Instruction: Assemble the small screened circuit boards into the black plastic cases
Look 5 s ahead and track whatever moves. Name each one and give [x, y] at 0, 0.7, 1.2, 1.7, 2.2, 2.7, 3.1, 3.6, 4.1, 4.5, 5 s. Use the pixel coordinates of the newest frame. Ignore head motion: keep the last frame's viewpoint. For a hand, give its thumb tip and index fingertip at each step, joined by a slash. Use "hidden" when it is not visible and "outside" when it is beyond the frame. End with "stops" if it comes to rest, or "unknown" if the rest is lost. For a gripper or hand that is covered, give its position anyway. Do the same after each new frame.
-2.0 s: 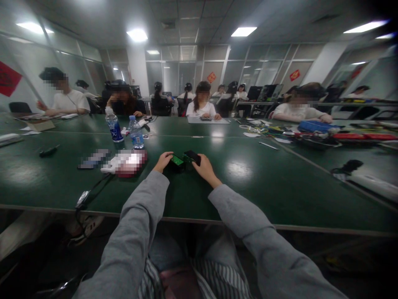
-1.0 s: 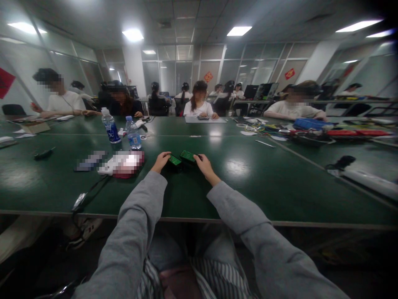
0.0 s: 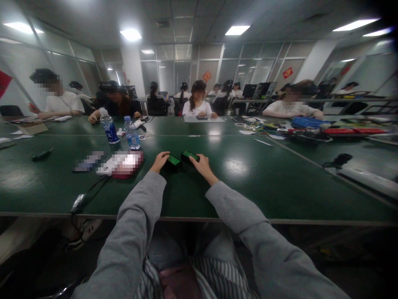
black plastic case with green top: [190, 158] [187, 158] [187, 158] [188, 158] [187, 158] [186, 157] [186, 157] [190, 155] [201, 150] [198, 155] [198, 155]
right hand: [191, 158]/[194, 156] [189, 164]/[189, 156] [188, 163]/[191, 154] [191, 163]/[192, 154] [190, 163]/[183, 156] [186, 163]/[183, 154] [187, 163]/[191, 155] [190, 160]/[195, 153] [201, 154]/[208, 150] [201, 153]/[206, 151] [198, 153]/[201, 151]

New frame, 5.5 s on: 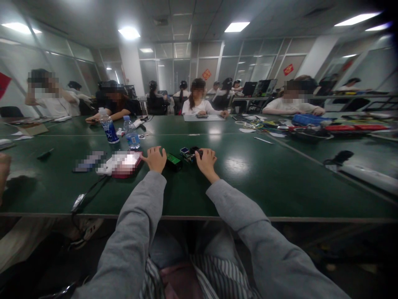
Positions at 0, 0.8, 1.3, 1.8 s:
left hand: [163, 150]/[161, 148] [157, 151]/[151, 150] [172, 153]/[172, 151] [178, 149]/[177, 146]
right hand: [197, 152]/[200, 151] [198, 152]/[200, 151] [195, 154]/[198, 151] [193, 149]/[192, 146]

